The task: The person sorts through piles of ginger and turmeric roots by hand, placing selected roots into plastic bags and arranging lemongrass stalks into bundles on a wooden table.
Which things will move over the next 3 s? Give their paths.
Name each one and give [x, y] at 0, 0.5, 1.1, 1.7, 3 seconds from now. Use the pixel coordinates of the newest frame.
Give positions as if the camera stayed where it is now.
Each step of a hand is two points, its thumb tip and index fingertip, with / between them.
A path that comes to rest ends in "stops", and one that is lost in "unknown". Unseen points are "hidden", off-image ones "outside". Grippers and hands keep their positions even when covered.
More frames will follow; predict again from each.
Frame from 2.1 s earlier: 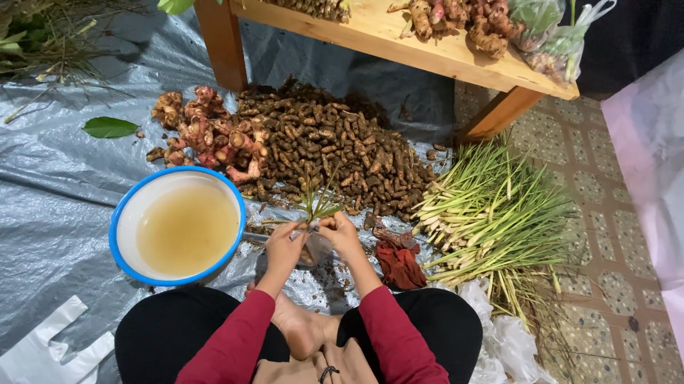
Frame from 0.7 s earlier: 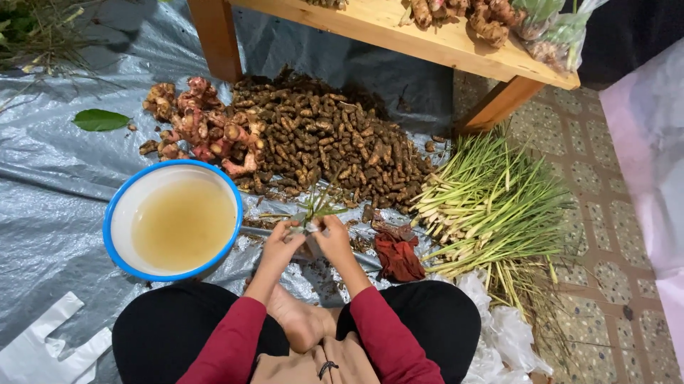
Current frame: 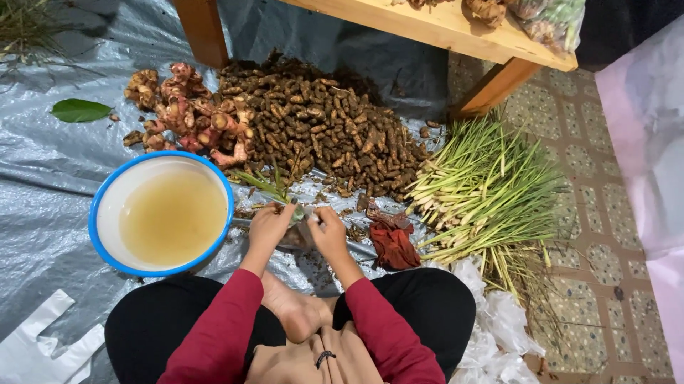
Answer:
filled plastic bag with lemongrass stalks: [296, 228] [303, 230] [304, 230] [302, 229] [363, 195]
left hand: [296, 201]/[287, 220] [286, 227]/[286, 233] [281, 234]/[283, 242] [314, 245]/[311, 224] [333, 174]/[352, 186]
right hand: [312, 218]/[312, 218] [324, 213]/[320, 211] [349, 208]/[338, 209] [309, 234]/[309, 230] [393, 156]/[384, 141]

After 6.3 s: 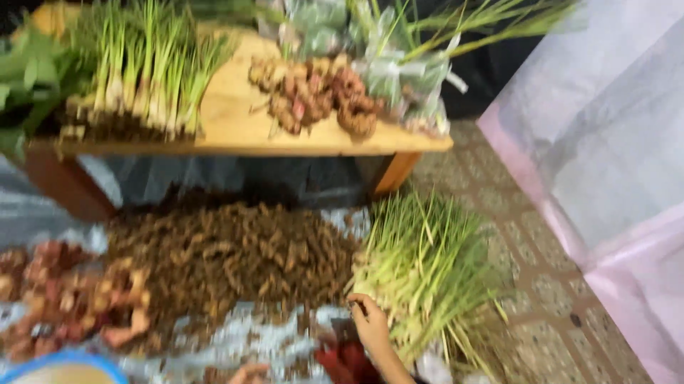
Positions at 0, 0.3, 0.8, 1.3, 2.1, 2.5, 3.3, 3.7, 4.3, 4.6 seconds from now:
dark red cloth: [344, 363] [344, 363] [344, 363] [337, 360] [299, 375] [277, 375] outside outside outside outside
left hand: [255, 353]/[275, 357] outside/[282, 368] outside outside outside outside outside outside outside outside
right hand: [353, 309]/[349, 300] outside/[300, 374] outside [348, 371]/[361, 367] [301, 370]/[296, 358] outside/[309, 369] [301, 370]/[295, 372] outside outside/[457, 378] [449, 375]/[459, 371]

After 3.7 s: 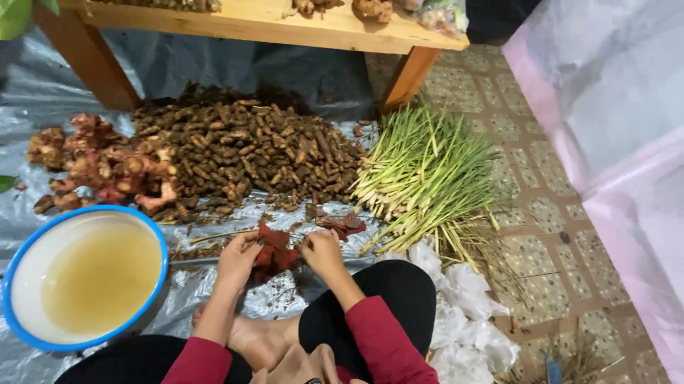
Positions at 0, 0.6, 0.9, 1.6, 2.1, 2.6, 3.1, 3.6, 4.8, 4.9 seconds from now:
dark red cloth: [274, 254] [277, 253] [274, 256] hidden hidden [302, 278] stops
clear plastic bag: hidden [434, 260] [438, 257] [307, 259] [281, 256] [267, 250] [258, 263] [272, 264] [267, 253] [264, 250]
left hand: [263, 242]/[261, 235] [270, 244]/[265, 243] [268, 247]/[263, 246] [294, 252]/[263, 211] [247, 245]/[231, 234] [246, 274]/[240, 271] [250, 281]/[244, 280] [223, 278]/[214, 282] [232, 285]/[238, 249] [233, 281]/[234, 246]
right hand: [300, 249]/[308, 249] [438, 260]/[447, 250] [441, 249]/[450, 249] [331, 229]/[326, 214] [321, 207]/[318, 203] [304, 224]/[312, 197] [285, 267]/[286, 262] [321, 244]/[321, 239] [300, 254]/[292, 227] [297, 244]/[288, 227]

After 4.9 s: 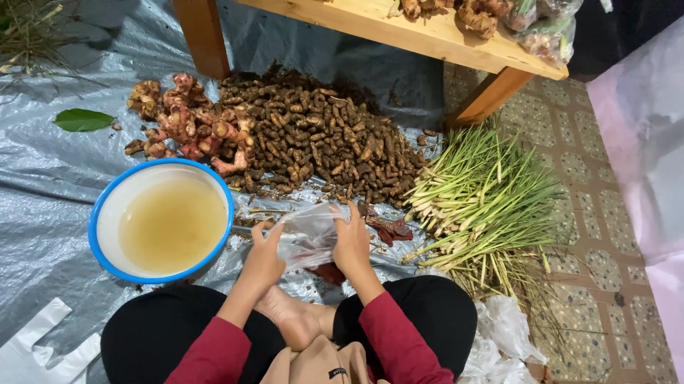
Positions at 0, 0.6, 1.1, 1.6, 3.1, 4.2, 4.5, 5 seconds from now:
clear plastic bag: [309, 237] [297, 218] [282, 214] [285, 214] [292, 214] [287, 204] [293, 211] [286, 212]
pink ginger root: [206, 128] [206, 128] [206, 128] [206, 128] [190, 115] [274, 219] [276, 219] [273, 233]
left hand: [276, 260]/[282, 227] [274, 245]/[276, 208] [269, 239]/[262, 205] [273, 235]/[268, 207] [274, 236]/[271, 207] [267, 230]/[261, 202] [266, 229]/[261, 201] [261, 232]/[258, 200]
right hand: [343, 238]/[336, 220] [297, 228]/[290, 223] [281, 193]/[285, 200] [232, 125]/[227, 123] [227, 124]/[211, 103] [287, 212]/[298, 202] [293, 211]/[301, 205] [312, 205]/[314, 208]

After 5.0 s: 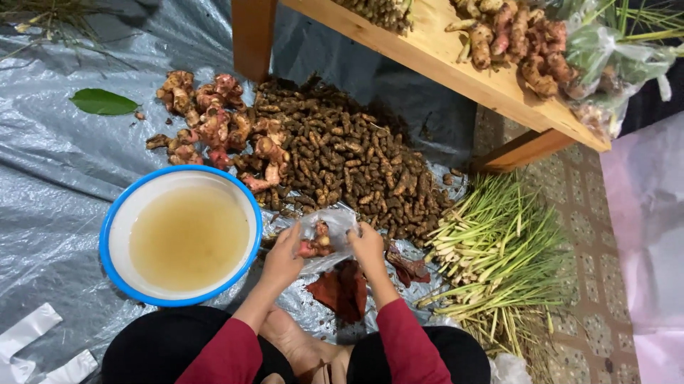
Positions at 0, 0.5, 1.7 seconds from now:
dark red cloth: [340, 290] [340, 290] [392, 290]
clear plastic bag: [324, 239] [323, 271] [326, 281]
left hand: [299, 259]/[300, 223] [296, 273]/[303, 243] [303, 287]/[301, 258]
right hand: [349, 235]/[350, 238] [348, 276]/[348, 272] [422, 282]/[415, 277]

